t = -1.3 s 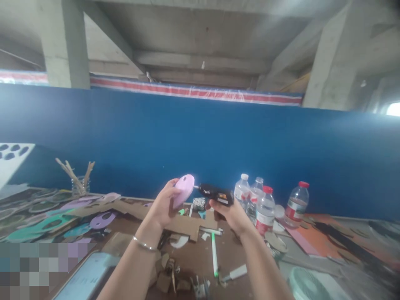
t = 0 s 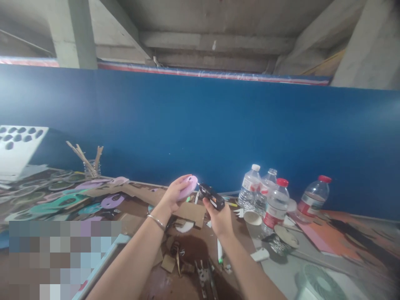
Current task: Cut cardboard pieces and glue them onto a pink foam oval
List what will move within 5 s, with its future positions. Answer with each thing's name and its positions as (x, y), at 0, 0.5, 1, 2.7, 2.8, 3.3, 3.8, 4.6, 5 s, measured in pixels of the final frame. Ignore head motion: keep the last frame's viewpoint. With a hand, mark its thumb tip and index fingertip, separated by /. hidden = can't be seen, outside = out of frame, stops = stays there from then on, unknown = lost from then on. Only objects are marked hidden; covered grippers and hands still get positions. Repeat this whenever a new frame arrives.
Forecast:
right hand: (205, 200)/(209, 211) (205, 199)/(205, 207) (204, 200)/(204, 208) (202, 200)/(201, 200) (202, 200)/(201, 200) (201, 201)/(200, 202) (200, 201)/(200, 203) (200, 202)/(198, 207) (201, 202)/(202, 214)

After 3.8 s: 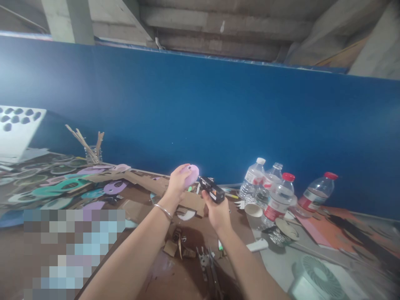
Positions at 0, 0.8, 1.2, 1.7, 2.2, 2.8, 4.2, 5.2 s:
black hot glue gun: (212, 189) (211, 190) (213, 190) (229, 185) (228, 188) (229, 189) (238, 193) (237, 192)
left hand: (192, 171)/(190, 165) (191, 170)/(189, 164) (191, 168)/(189, 163) (194, 168)/(200, 163) (199, 169)/(203, 164) (202, 170)/(205, 165) (201, 167)/(205, 159) (201, 165)/(203, 158)
right hand: (204, 191)/(203, 193) (203, 192)/(201, 197) (204, 192)/(205, 204) (219, 193)/(220, 195) (220, 199)/(222, 199) (221, 200)/(225, 200) (225, 204)/(233, 210) (224, 202)/(230, 208)

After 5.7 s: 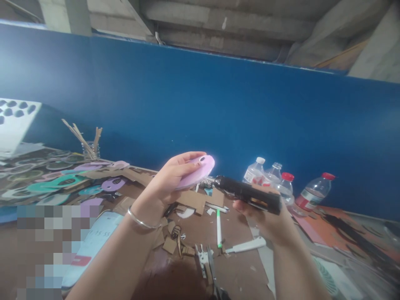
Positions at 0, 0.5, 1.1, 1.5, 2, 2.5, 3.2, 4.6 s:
right hand: (234, 203)/(234, 205) (232, 203)/(234, 204) (236, 207)/(239, 213) (233, 207)/(234, 211) (234, 206)/(237, 210) (234, 206)/(235, 207) (235, 207)/(234, 208) (238, 208)/(238, 210)

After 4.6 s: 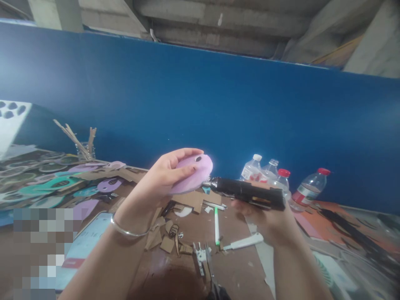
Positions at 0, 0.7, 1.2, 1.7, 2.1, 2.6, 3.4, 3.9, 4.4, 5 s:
pink foam oval: (191, 174) (190, 175) (192, 176) (194, 174) (196, 172) (201, 174) (202, 169) (210, 176) (198, 176) (196, 181)
black hot glue gun: (249, 193) (250, 193) (251, 193) (256, 178) (289, 168) (260, 181) (278, 191) (306, 184) (266, 194) (259, 193)
right hand: (233, 206)/(233, 208) (235, 204)/(237, 207) (237, 203)/(241, 208) (247, 184)/(253, 190) (252, 177)/(259, 172) (224, 190)/(226, 180) (226, 198)/(233, 185) (273, 189)/(259, 184) (261, 207)/(247, 210) (251, 202)/(245, 209)

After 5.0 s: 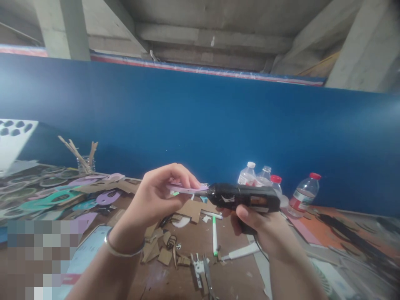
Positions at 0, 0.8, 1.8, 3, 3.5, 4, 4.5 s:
pink foam oval: (188, 189) (180, 197) (176, 199) (174, 198) (173, 198) stops
black hot glue gun: (242, 198) (237, 204) (237, 210) (240, 212) stops
left hand: (190, 194)/(189, 193) (183, 184)/(180, 182) (181, 181)/(176, 183) (180, 180)/(174, 182) (178, 179)/(174, 181) stops
right hand: (235, 207)/(233, 214) (220, 214)/(224, 225) (214, 220)/(216, 225) (212, 221)/(214, 224) (212, 224)/(216, 230) stops

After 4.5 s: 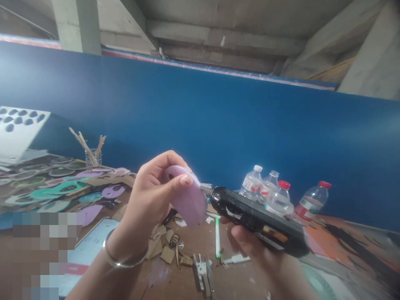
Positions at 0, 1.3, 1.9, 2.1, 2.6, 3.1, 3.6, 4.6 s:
left hand: (193, 176)/(186, 177) (187, 171)/(180, 175) (188, 177)/(181, 177) (190, 179)/(183, 179) (191, 178)/(185, 178) (190, 178)/(185, 178) (190, 176)/(186, 177) (184, 180)/(179, 174)
right hand: (227, 228)/(228, 234) (226, 227)/(227, 233) (236, 243)/(228, 233) (228, 234)/(232, 237) (231, 228)/(228, 228) (230, 228)/(227, 225) (229, 227)/(227, 226) (229, 232)/(225, 231)

